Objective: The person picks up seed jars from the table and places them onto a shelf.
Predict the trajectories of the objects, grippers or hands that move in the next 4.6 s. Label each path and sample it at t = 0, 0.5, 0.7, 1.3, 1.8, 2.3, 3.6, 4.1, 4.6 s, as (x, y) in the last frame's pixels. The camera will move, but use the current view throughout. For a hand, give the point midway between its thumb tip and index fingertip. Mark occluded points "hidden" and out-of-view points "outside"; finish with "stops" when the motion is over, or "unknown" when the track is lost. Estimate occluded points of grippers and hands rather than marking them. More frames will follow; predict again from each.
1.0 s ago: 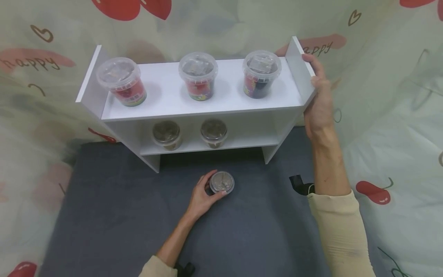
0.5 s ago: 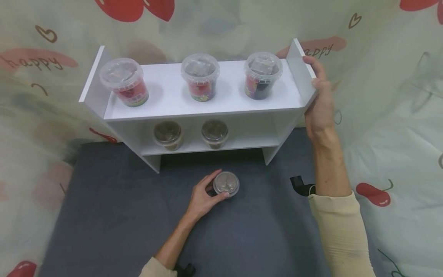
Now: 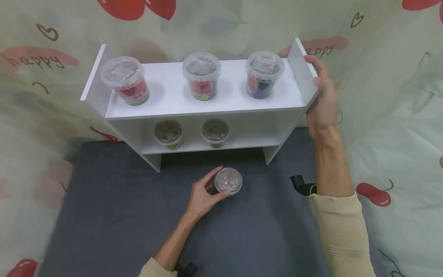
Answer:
clear lidded seed jar: (227, 182) (232, 178) (234, 176) (239, 165) (246, 158) (255, 149) (261, 133) (261, 130) (260, 128)
left hand: (225, 178) (230, 176) (231, 173) (235, 162) (242, 154) (250, 147) (255, 131) (256, 126) (252, 124)

